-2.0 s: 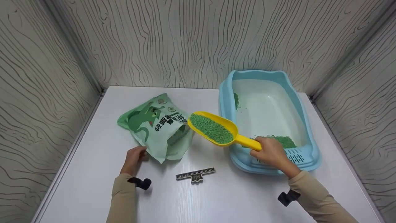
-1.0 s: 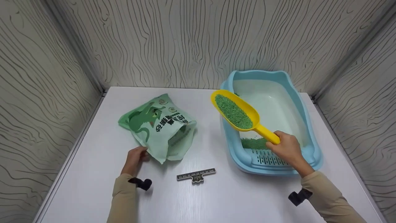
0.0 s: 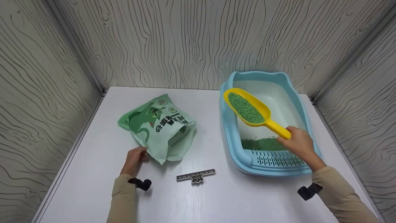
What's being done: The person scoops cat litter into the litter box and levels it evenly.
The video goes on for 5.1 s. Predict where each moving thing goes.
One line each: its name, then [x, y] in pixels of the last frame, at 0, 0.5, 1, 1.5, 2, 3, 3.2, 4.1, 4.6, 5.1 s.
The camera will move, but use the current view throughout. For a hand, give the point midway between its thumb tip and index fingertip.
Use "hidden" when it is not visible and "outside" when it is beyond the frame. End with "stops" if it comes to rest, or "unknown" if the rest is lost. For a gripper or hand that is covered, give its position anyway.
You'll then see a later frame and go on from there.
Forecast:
yellow plastic scoop: [254, 112] [259, 110] [264, 108] [266, 106] [264, 104] [265, 104] [264, 104] [258, 103] stops
right hand: [286, 141] [290, 138] [292, 136] [292, 133] [289, 128] [286, 123] [284, 121] [276, 118] stops

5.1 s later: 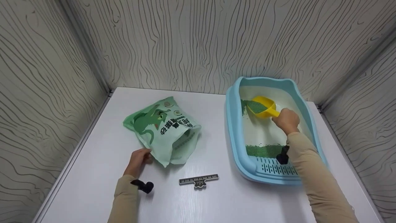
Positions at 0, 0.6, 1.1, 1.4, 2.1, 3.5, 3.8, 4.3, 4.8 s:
yellow plastic scoop: [264, 108] [266, 108] [268, 109] [268, 109] [269, 107] [271, 101] stops
right hand: [281, 123] [283, 124] [286, 125] [288, 125] [288, 124] [290, 116] [290, 116] [290, 117] [291, 121]

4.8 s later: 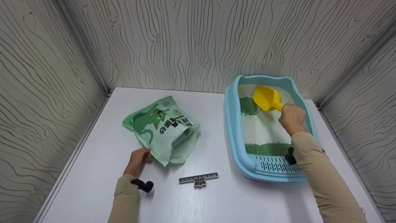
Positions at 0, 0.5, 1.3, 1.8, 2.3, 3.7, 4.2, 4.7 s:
yellow plastic scoop: [268, 100] [268, 102] [267, 108] [266, 116] [265, 120] [264, 119] [249, 123] [233, 133]
right hand: [290, 119] [291, 124] [288, 132] [288, 140] [289, 147] [291, 147] [279, 150] [264, 156]

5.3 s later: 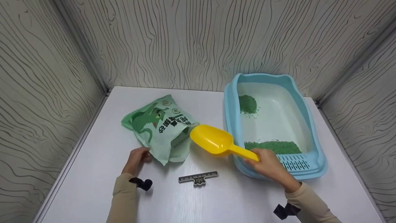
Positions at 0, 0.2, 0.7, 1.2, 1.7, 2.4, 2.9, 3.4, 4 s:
yellow plastic scoop: [219, 142] [217, 144] [209, 147] [207, 145] [206, 144] [198, 139] [194, 139] [185, 141] [183, 142]
right hand: [251, 164] [248, 165] [239, 167] [234, 164] [229, 164] [219, 158] [214, 156] [201, 158] [197, 160]

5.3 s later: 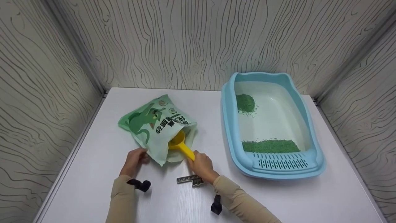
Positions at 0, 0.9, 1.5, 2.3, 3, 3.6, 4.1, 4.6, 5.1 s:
yellow plastic scoop: [179, 143] [179, 144] [179, 143] [179, 143] [182, 144] [185, 144] [187, 142] [190, 142] [194, 143]
right hand: [195, 163] [194, 165] [195, 164] [196, 163] [203, 165] [208, 164] [215, 161] [219, 161] [225, 162]

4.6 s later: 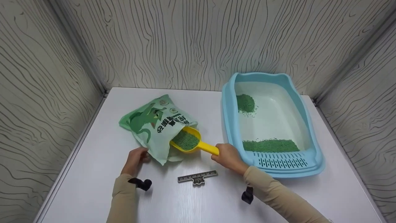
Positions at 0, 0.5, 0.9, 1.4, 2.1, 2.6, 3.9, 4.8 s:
yellow plastic scoop: [191, 141] [195, 142] [197, 143] [202, 144] [210, 143] [213, 142] [230, 128] [243, 123]
right hand: [220, 160] [226, 161] [230, 162] [236, 163] [249, 159] [253, 158] [269, 149] [280, 147]

